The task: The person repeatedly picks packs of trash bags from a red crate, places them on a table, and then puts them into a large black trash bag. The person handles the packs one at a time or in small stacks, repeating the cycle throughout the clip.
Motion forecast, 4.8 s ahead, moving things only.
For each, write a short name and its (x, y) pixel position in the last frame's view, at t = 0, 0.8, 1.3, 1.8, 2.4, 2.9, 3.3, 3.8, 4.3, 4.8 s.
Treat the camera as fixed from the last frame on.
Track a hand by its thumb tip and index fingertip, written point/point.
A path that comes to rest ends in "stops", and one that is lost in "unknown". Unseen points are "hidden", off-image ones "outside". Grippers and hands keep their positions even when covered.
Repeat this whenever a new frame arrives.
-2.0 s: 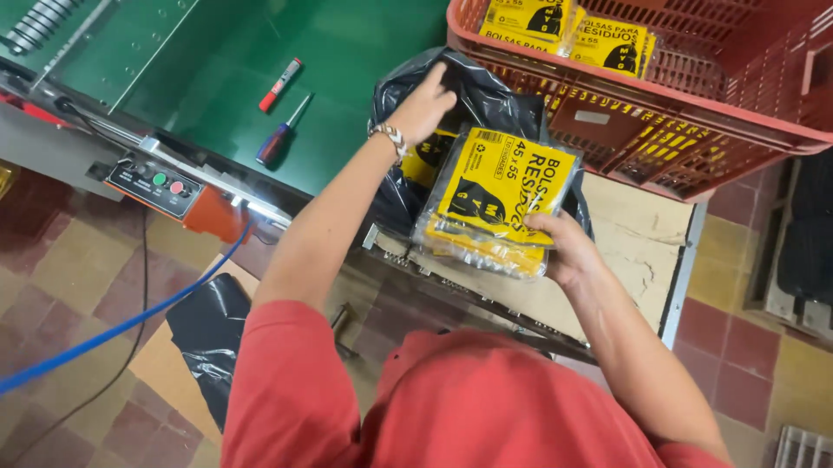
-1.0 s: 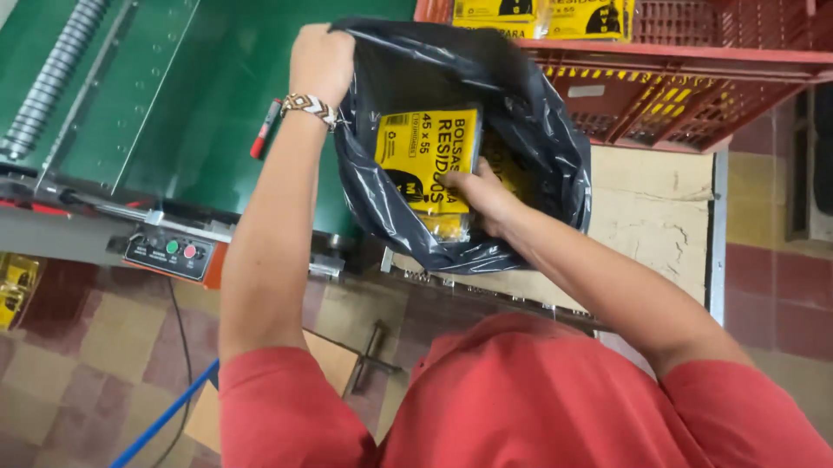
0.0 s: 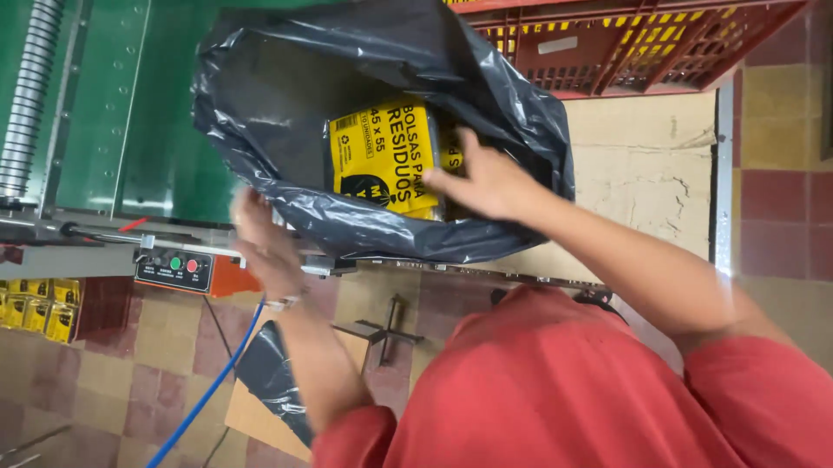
stack of yellow trash bag packs: (384, 159) (377, 179) stops
stack of yellow trash bag packs: hidden (688, 1) (688, 1) (671, 39) outside (681, 174) (631, 187) (637, 180) (645, 182) (682, 151)
stack of yellow trash bag packs: outside outside outside outside outside outside (550, 43) (539, 48) (573, 17) (748, 4)
left hand: (213, 244)/(235, 187) (372, 286)/(354, 258) outside (721, 18)/outside outside outside (602, 29)/(626, 28) (575, 33)/(584, 28) outside outside
right hand: (416, 177)/(454, 145) (684, 133)/(707, 91) (821, 37)/outside (791, 10)/(786, 0) outside (743, 175)/(729, 153) (673, 182)/(674, 173) (677, 177)/(677, 164) (682, 190)/(695, 166) outside

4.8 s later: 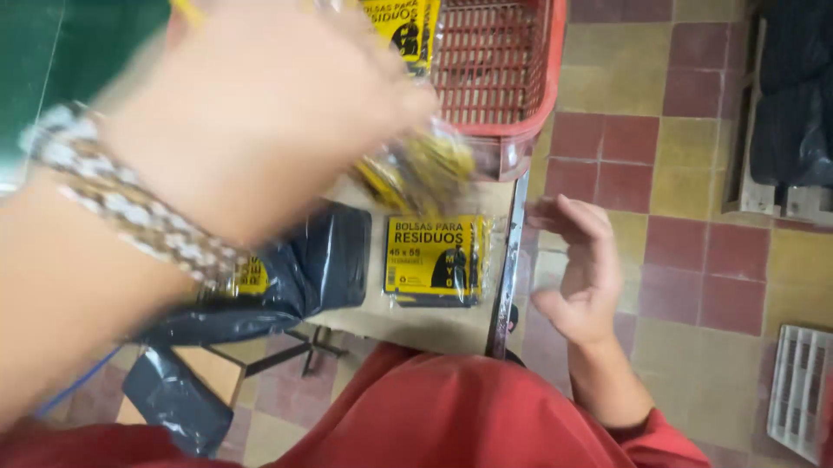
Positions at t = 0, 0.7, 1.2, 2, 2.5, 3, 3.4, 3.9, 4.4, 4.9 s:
stack of yellow trash bag packs: (397, 156) (444, 251) (423, 270) (431, 303) (423, 315) (426, 313) (429, 313) (415, 320) (418, 317) (424, 318)
left hand: (354, 151)/(364, 134) (446, 258)/(426, 226) (425, 265)/(406, 258) (436, 295)/(420, 273) (404, 308)/(392, 302) (412, 315)/(398, 305) (420, 330)/(416, 320) (412, 333)/(406, 333) (415, 332)/(404, 326) (414, 337)/(394, 320)
right hand: (536, 291)/(557, 201) (450, 264)/(473, 235) (425, 276)/(470, 254) (455, 309)/(473, 280) (470, 315)/(487, 289) (484, 319)/(497, 300) (480, 326)/(493, 306) (480, 332)/(484, 332) (475, 321)/(479, 325) (483, 328)/(492, 334)

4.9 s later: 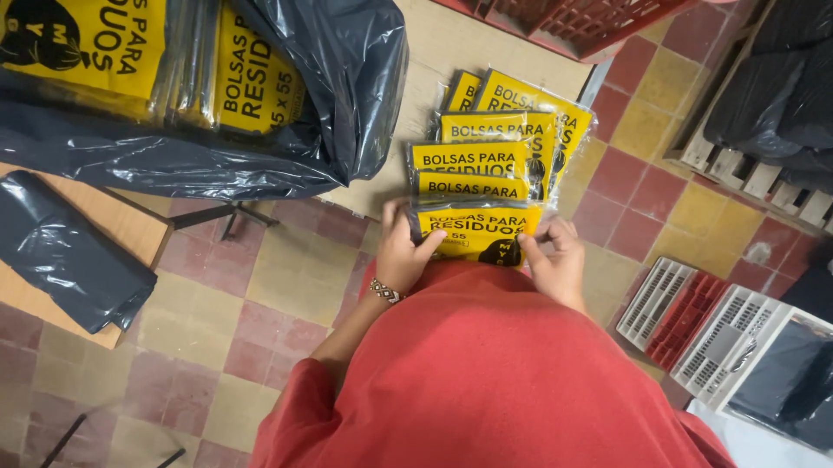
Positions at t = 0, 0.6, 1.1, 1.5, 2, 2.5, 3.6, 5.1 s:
stack of yellow trash bag packs: (518, 107) (518, 107) (518, 107) (518, 107) (518, 107) (518, 107) (518, 107) (495, 185)
stack of yellow trash bag packs: (476, 214) (466, 223) (457, 213) (463, 221) (450, 216) (497, 158) (544, 115) (511, 79)
left hand: (442, 232)/(416, 207) (443, 246)/(438, 235) (434, 236)/(405, 213) (438, 253)/(414, 230) (420, 241)/(416, 236) (458, 176)/(422, 154) (516, 113)/(484, 92) (460, 180)/(421, 160)
right hand: (523, 236)/(535, 244) (519, 249)/(531, 246) (509, 224)/(521, 224) (515, 244)/(524, 238) (496, 237)/(505, 237) (547, 180)/(552, 180) (586, 149)/(592, 136) (521, 198)/(538, 176)

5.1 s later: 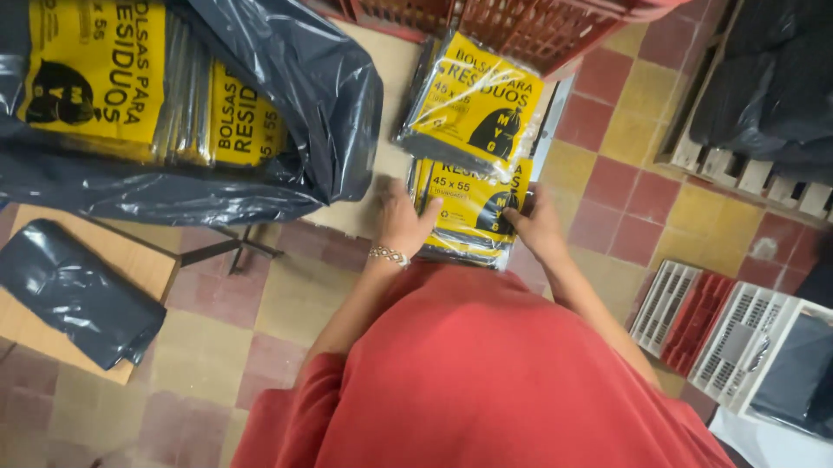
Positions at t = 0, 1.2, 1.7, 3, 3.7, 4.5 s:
stack of yellow trash bag packs: (469, 202) (465, 222) (450, 245) stops
stack of yellow trash bag packs: (475, 104) (475, 104) (502, 124) (473, 108) (502, 231) (278, 183)
left hand: (440, 200)/(404, 185) (463, 233)/(460, 217) (462, 131)/(443, 111) (465, 114)/(448, 99) (487, 223)/(484, 192) (269, 159)/(272, 123)
right hand: (504, 214)/(518, 192) (552, 250)/(551, 259) (554, 158)/(560, 148) (483, 124)/(495, 109) (565, 145)/(487, 166) (322, 164)/(298, 167)

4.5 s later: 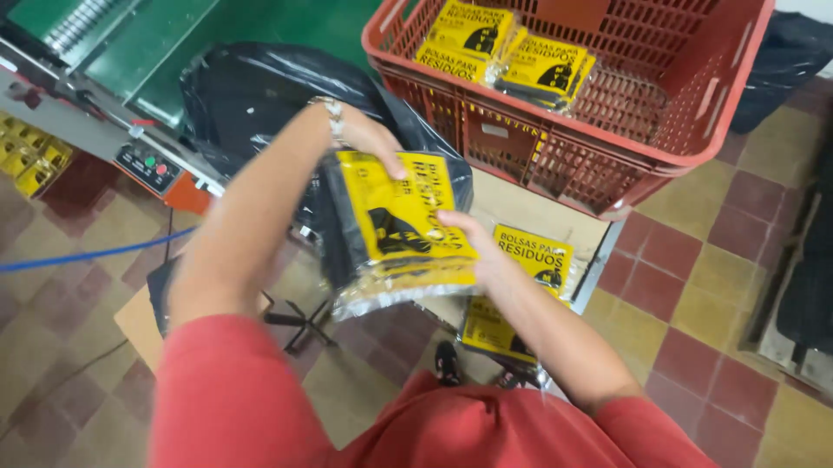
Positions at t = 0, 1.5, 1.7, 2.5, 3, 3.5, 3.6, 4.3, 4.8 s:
large black trash bag: (306, 137) (376, 164) (366, 133) (357, 135) (355, 136) (352, 158) stops
stack of yellow trash bag packs: (518, 296) (518, 296) (518, 296) (518, 296) (518, 296) (519, 298) (517, 306) (532, 310) (538, 278)
stack of yellow trash bag packs: (397, 224) (390, 155) stops
left hand: (408, 194)/(409, 184) (392, 242)/(390, 258) (376, 223)/(382, 229) (370, 209)/(379, 165) (293, 189)/(291, 168) (490, 313)/(502, 286) (492, 302)/(502, 270) (519, 306)/(528, 301) (516, 277)/(510, 272)
right hand: (433, 211)/(411, 220) (444, 238)/(461, 196) (450, 114)/(462, 125) (455, 186)/(438, 185) (443, 129)/(443, 122) (538, 316)/(548, 273) (543, 325)/(552, 290) (561, 331)/(577, 327) (581, 278)/(581, 287)

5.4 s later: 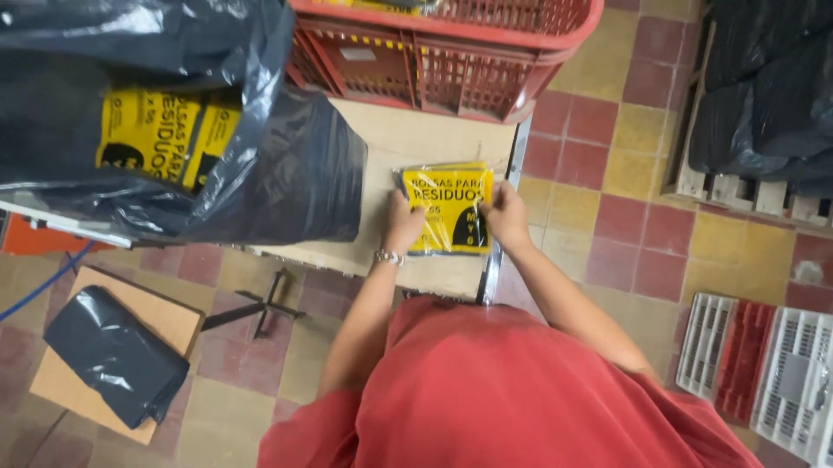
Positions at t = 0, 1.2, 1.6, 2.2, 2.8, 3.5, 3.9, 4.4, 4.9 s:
stack of yellow trash bag packs: (446, 208) (388, 170) stops
stack of yellow trash bag packs: hidden outside outside outside (434, 207) (449, 211) (462, 210) (439, 207) (441, 207)
right hand: (483, 205)/(490, 197) outside outside (648, 8)/outside (477, 220)/(500, 192) (499, 223)/(503, 222) (497, 218)/(513, 199) (478, 209)/(480, 204) (480, 221)/(491, 212)

